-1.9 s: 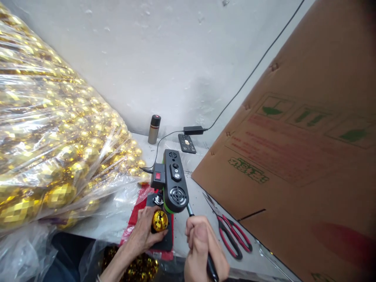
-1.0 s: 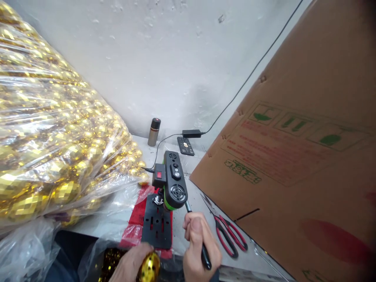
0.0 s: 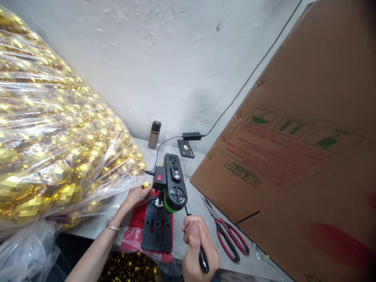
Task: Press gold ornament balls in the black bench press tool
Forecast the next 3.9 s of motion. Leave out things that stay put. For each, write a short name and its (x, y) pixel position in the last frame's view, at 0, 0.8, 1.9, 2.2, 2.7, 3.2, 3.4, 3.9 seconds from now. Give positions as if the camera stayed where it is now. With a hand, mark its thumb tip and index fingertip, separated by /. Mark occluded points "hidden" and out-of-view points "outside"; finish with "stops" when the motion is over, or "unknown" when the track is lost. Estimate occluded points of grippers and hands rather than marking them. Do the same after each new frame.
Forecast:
black press lever handle: (197, 239) (202, 234) (202, 238) (200, 239) (191, 245) stops
faceted gold ornament ball: (146, 187) (145, 219) (158, 222) stops
left hand: (152, 183)/(151, 188) (145, 214)/(149, 212) (161, 230)/(160, 214) (162, 230)/(162, 217) stops
right hand: (192, 223)/(182, 240) (193, 215)/(187, 235) (194, 221)/(187, 237) (193, 224)/(186, 239) (191, 238)/(179, 249) stops

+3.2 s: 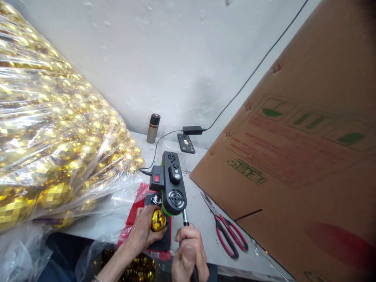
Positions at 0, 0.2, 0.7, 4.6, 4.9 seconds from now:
faceted gold ornament ball: hidden hidden hidden (126, 206) (134, 216)
left hand: (160, 227)/(159, 215) (160, 227)/(159, 215) (161, 227)/(159, 214) (130, 211)/(125, 198) (137, 219)/(136, 211)
right hand: (190, 243)/(176, 254) (190, 243)/(176, 254) (190, 244)/(176, 254) (193, 229)/(178, 247) (189, 230)/(179, 249)

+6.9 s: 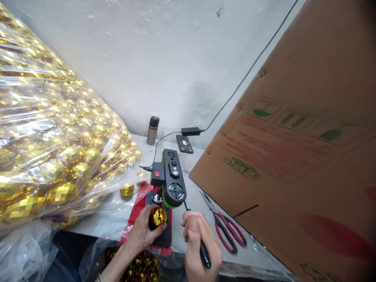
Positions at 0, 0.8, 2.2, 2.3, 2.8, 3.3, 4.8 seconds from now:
black press lever handle: (197, 235) (190, 239) (189, 241) (188, 239) (200, 233) (194, 237) (199, 235)
faceted gold ornament ball: (159, 217) (159, 215) (158, 218) (157, 218) (151, 227) (128, 261) hidden
faceted gold ornament ball: (127, 190) (127, 190) (127, 190) (127, 190) (127, 190) (131, 188) (159, 218)
left hand: (162, 223)/(158, 208) (161, 226)/(158, 211) (162, 225)/(160, 209) (162, 224)/(159, 209) (157, 236)/(154, 214) (139, 187)/(135, 187) (162, 224)/(159, 212)
right hand: (190, 220)/(182, 232) (190, 234)/(175, 243) (190, 235)/(175, 241) (188, 235)/(173, 242) (193, 214)/(182, 228) (191, 222)/(180, 237) (192, 218)/(183, 232)

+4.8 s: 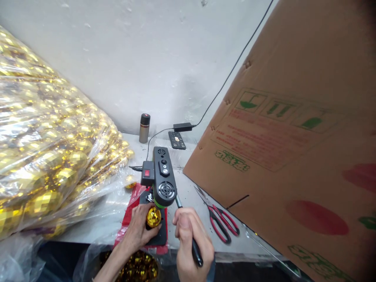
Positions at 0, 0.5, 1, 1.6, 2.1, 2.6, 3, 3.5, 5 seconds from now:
black press lever handle: (189, 233) (181, 238) (182, 239) (181, 238) (181, 239) (177, 241) (189, 232) hidden (188, 235)
faceted gold ornament ball: (130, 182) (130, 182) (130, 182) (130, 182) (130, 182) (130, 182) (130, 182) (127, 184) (152, 219)
left hand: (157, 223)/(154, 210) (156, 224)/(155, 210) (157, 225)/(156, 211) (156, 225)/(155, 211) (156, 225)/(157, 208) (156, 224)/(158, 207) (155, 230)/(154, 210) (135, 184)/(134, 185) (153, 229)/(150, 210)
right hand: (183, 217)/(173, 232) (180, 231)/(168, 247) (180, 231)/(169, 246) (180, 233)/(169, 245) (180, 232)/(169, 245) (178, 237)/(166, 243) (184, 218)/(173, 232) unknown

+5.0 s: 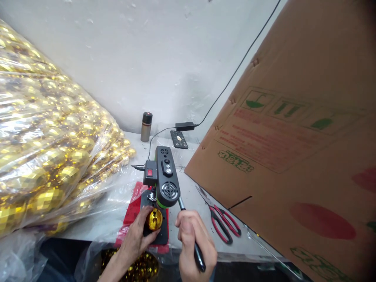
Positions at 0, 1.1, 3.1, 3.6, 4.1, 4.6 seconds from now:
black press lever handle: (192, 237) (185, 240) hidden hidden hidden (195, 235)
faceted gold ornament ball: hidden hidden hidden hidden (137, 204) (150, 212)
left hand: (154, 228)/(152, 209) (157, 223)/(153, 209) (112, 192)/(120, 183) (122, 173)/(123, 164) (139, 200)/(141, 196) (154, 219)/(151, 202)
right hand: (185, 221)/(176, 236) (183, 234)/(170, 244) unknown

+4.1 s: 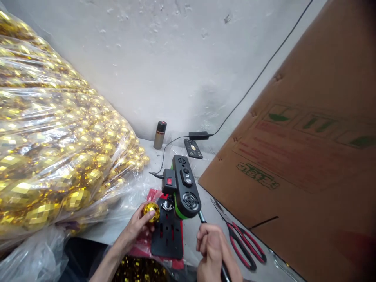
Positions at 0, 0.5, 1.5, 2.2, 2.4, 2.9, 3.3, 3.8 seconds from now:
black press lever handle: hidden (220, 253) (223, 250) (206, 255) (206, 256) (205, 257) (204, 253) (212, 251)
faceted gold ornament ball: (151, 212) (164, 222) (164, 225) (168, 229) stops
left hand: (154, 209)/(154, 204) (168, 230)/(164, 212) (165, 232)/(166, 215) (169, 236)/(169, 220) (169, 237)/(169, 222) (170, 237)/(170, 222) (170, 239)/(172, 219) (169, 240)/(172, 219)

